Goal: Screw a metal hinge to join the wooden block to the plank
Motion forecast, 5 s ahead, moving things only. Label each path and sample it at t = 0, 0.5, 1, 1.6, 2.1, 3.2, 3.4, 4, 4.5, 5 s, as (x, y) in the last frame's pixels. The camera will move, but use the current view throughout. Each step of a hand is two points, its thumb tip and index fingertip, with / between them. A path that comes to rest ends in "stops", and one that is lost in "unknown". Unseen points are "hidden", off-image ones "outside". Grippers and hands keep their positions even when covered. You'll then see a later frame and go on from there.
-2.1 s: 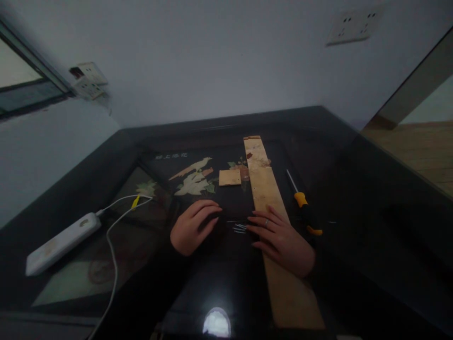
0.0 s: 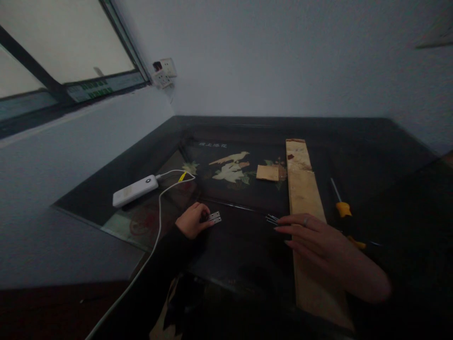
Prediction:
small metal hinge: (215, 218) (214, 219) (227, 208) (290, 203) (292, 208) (296, 206) (294, 208) (296, 207) (296, 208) (288, 206)
left hand: (211, 222)/(209, 215) (214, 222)/(210, 215) (226, 214)/(225, 214) (292, 203)/(282, 201) (284, 209)/(291, 205) (287, 211)/(296, 206) (287, 210)/(290, 203) (286, 212)/(299, 204) (287, 212)/(298, 205) (286, 206)/(283, 200)
right hand: (289, 240)/(274, 233) (219, 218)/(217, 211) (230, 210)/(232, 211) (296, 202)/(296, 209) (289, 210)/(290, 218) (295, 205)/(296, 215) (293, 207)/(295, 217) stops

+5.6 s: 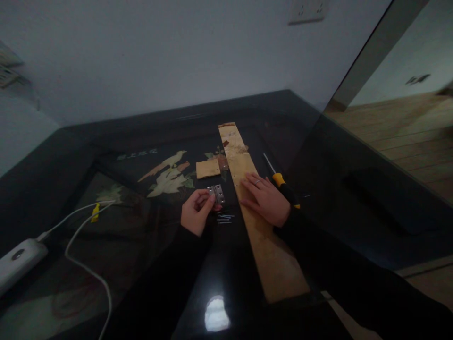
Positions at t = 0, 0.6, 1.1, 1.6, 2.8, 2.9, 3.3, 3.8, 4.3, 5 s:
small metal hinge: (216, 195) (216, 195) (215, 194) (216, 197) (219, 200) (217, 200) (214, 199) (214, 197) (232, 178) (232, 187)
thin metal screw: hidden hidden hidden hidden hidden (224, 193) (221, 197) (230, 195) (242, 162) (236, 175)
left hand: (219, 195)/(212, 195) (218, 197)/(211, 189) (216, 196)/(211, 186) (219, 197)/(213, 189) (224, 202)/(218, 194) (224, 201)/(217, 194) (220, 200)/(214, 192) (219, 198)/(213, 191) (238, 172)/(230, 173) (239, 182)/(230, 186)
right hand: (239, 201)/(240, 182) (241, 208)/(241, 186) (235, 222)/(233, 215) (229, 209)/(230, 209) (224, 194)/(225, 198) (222, 194)/(224, 199) (221, 203)/(222, 198) (230, 193)/(229, 190) (240, 156)/(247, 153) (236, 174)/(234, 172)

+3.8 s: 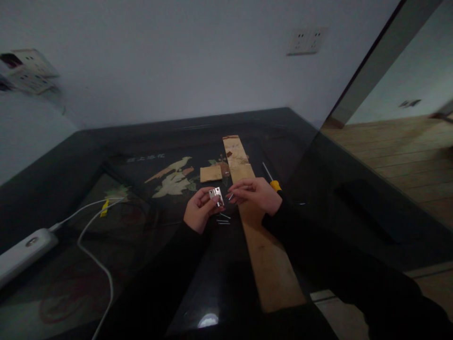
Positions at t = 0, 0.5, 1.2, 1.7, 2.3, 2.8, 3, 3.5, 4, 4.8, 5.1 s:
small metal hinge: (217, 196) (233, 182) (233, 190) (235, 191) (234, 191) (237, 191) (237, 191) (237, 190) (236, 191) (237, 186) (236, 186)
thin metal screw: (231, 195) (243, 167) (237, 180) (236, 182) (233, 182) hidden hidden hidden (247, 170) (252, 168) (251, 168)
left hand: (221, 197)/(216, 192) (239, 177)/(232, 178) (239, 187)/(231, 189) (239, 188)/(233, 191) (239, 189)/(232, 184) (235, 190)/(233, 183) (235, 189)/(234, 184) (237, 188)/(233, 184) (237, 186)/(231, 176) (241, 182)/(239, 171) (242, 183)/(234, 170)
right hand: (231, 193)/(230, 192) (241, 162)/(247, 160) (237, 178)/(236, 177) (237, 179)/(235, 179) (236, 181)/(233, 182) (236, 182)/(232, 182) (236, 181)/(231, 182) (237, 181)/(232, 182) (249, 168)/(249, 168) (252, 165)/(253, 167) (251, 165)/(254, 167)

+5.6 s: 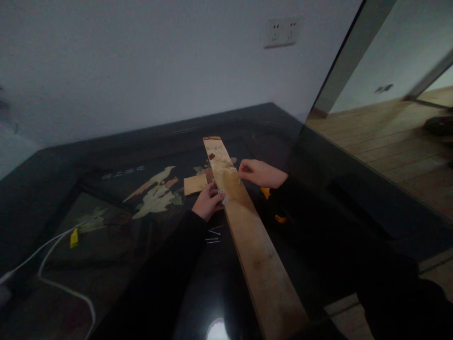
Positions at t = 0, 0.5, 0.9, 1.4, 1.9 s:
thin metal screw: (239, 179) (222, 190) (220, 191) hidden hidden
left hand: (228, 194)/(222, 181) (229, 195)/(222, 183) (230, 195)/(213, 176) (228, 192)/(223, 190) (230, 191)/(221, 191)
right hand: (238, 174)/(241, 176) (222, 187)/(223, 187) (222, 189)/(222, 189) stops

